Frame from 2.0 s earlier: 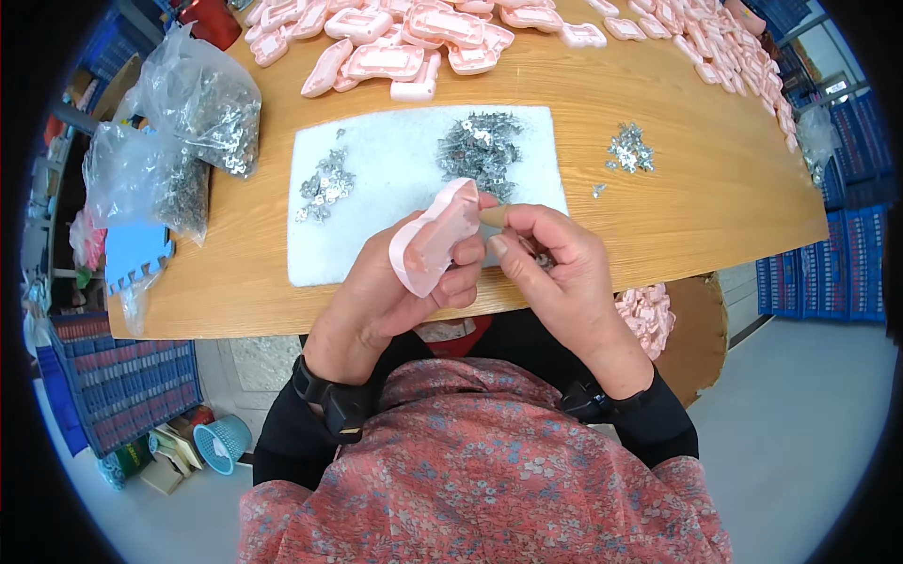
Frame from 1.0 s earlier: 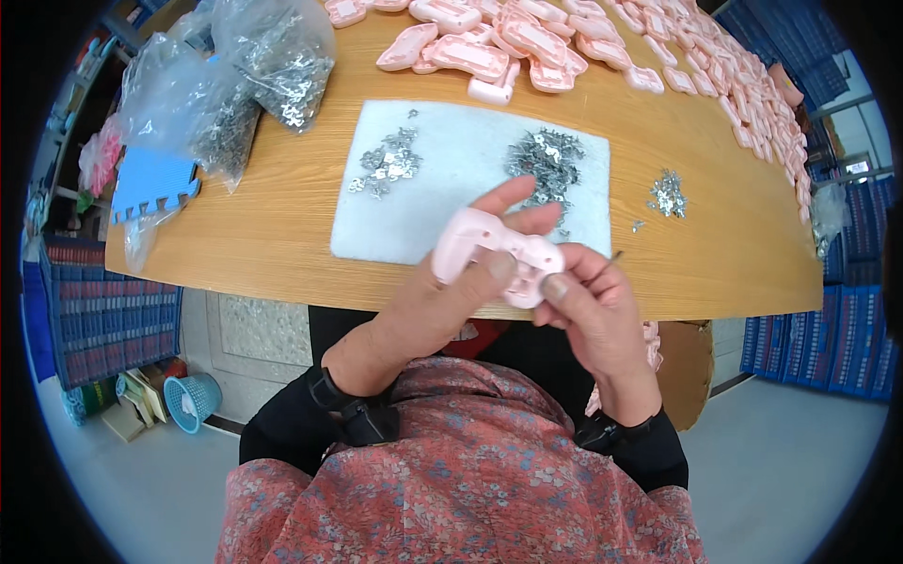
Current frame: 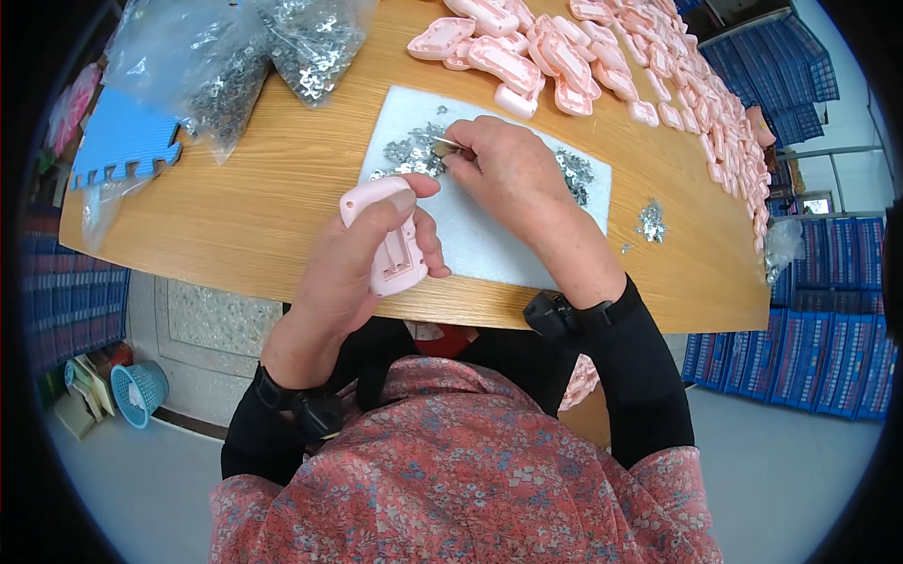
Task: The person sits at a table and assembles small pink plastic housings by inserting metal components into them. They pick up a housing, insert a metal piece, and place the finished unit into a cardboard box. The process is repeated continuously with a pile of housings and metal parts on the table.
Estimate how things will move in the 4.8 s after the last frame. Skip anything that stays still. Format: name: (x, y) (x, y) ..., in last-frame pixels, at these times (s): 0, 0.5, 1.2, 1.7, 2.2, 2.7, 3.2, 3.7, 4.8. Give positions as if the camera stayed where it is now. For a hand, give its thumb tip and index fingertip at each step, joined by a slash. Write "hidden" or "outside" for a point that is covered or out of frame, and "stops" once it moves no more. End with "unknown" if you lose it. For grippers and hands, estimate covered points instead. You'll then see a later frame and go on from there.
pink plastic housing: (387, 237) (386, 236) (421, 240) (497, 228) (512, 263) (508, 268) (510, 269) (524, 278) (498, 292)
thin metal pick tool: (451, 144) (441, 137) (529, 179) (568, 244) (616, 245) (580, 265) (571, 267) (606, 253) (600, 278)
small metal battery contact: hidden hidden (484, 209) (535, 269) (573, 254) (539, 248) (540, 250) hidden hidden
left hand: (402, 196)/(434, 188) (397, 188)/(432, 184) (386, 164)/(470, 186) (418, 144)/(503, 152) (519, 213)/(544, 224) (507, 231)/(536, 231) (504, 228)/(530, 230) (525, 251)/(533, 228) (509, 262)/(537, 265)
right hand: (457, 160)/(456, 148) (455, 159)/(459, 148) (497, 216)/(496, 208) (540, 273)/(534, 267) (580, 264)/(580, 256) (546, 260)/(548, 251) (550, 264)/(559, 249) (564, 260)/(556, 244) (563, 267)/(563, 256)

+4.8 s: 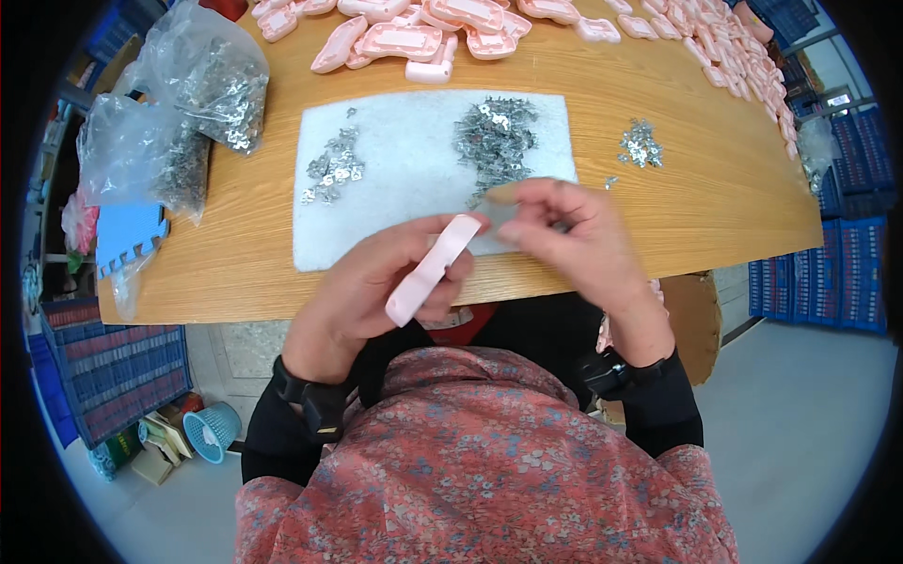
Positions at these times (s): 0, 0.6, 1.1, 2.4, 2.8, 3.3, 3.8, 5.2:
pink plastic housing: (433, 269) (383, 219) (380, 220) (422, 212) (428, 218) (444, 245) (446, 253) (440, 253)
thin metal pick tool: (559, 226) (587, 217) (623, 211) (542, 171) (514, 183) (464, 199) hidden (541, 206)
small metal battery contact: hidden hidden hidden (511, 185) (472, 198) (454, 210) (455, 216) hidden
left hand: (432, 236)/(477, 230) (367, 195)/(399, 174) (342, 175)/(408, 161) (400, 164)/(455, 166) (400, 170)/(461, 168) (427, 202)/(472, 217) (431, 195)/(490, 209) (441, 205)/(503, 213)
right hand: (505, 224)/(508, 211) (552, 206)/(567, 198) (592, 200)/(597, 190) (518, 180)/(524, 172) (492, 201)/(500, 196) (471, 212)/(485, 204) (463, 212)/(474, 208) (491, 228)/(479, 206)

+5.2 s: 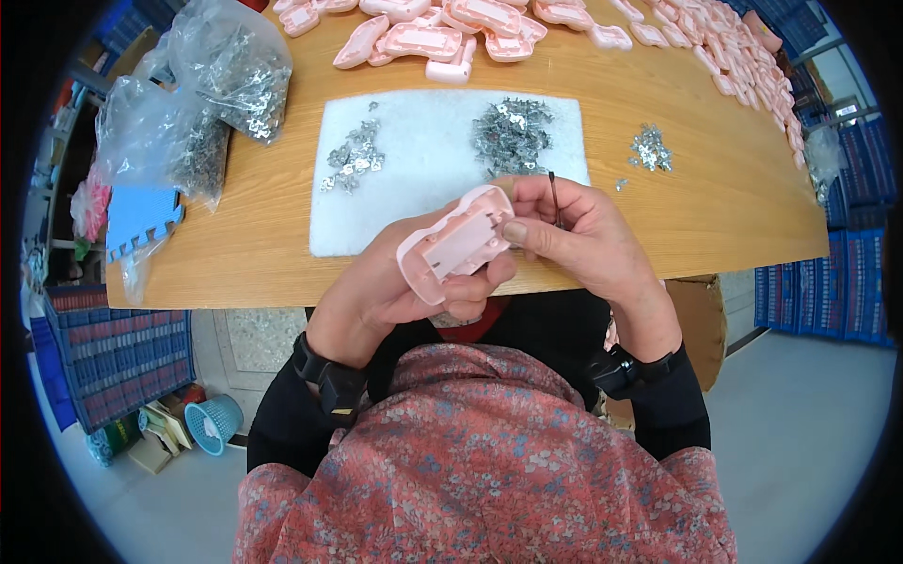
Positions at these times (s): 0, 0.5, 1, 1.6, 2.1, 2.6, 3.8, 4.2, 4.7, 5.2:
pink plastic housing: (456, 244) (557, 276) (602, 302) hidden hidden hidden hidden hidden hidden hidden
pink plastic housing: (485, 16) (485, 16) (485, 16) (485, 16) (447, 29) (435, 152) (499, 225) (477, 212) (466, 200) (496, 201)
thin metal pick tool: (555, 200) (650, 247) (678, 283) hidden hidden (657, 199) (586, 237) (570, 199) (591, 191) (592, 187)
small metal battery contact: hidden hidden hidden hidden hidden hidden (557, 239) (526, 209) (544, 216) (539, 206)
left hand: (459, 197)/(518, 207) (549, 245)/(563, 241) (583, 296)/(590, 273) (459, 23)/outside (478, 1)/outside (469, 186)/(457, 124) (550, 237)/(538, 193) (521, 215)/(508, 170) (454, 155)/(499, 152) (465, 159)/(517, 163)
right hand: (507, 220)/(495, 200) (608, 264)/(590, 248) (643, 297)/(631, 279) (704, 329)/(702, 324) (694, 262)/(697, 259) (644, 199)/(647, 189) (572, 245)/(580, 232) (540, 220)/(542, 216) (550, 219)/(543, 210) (550, 212)/(541, 202)

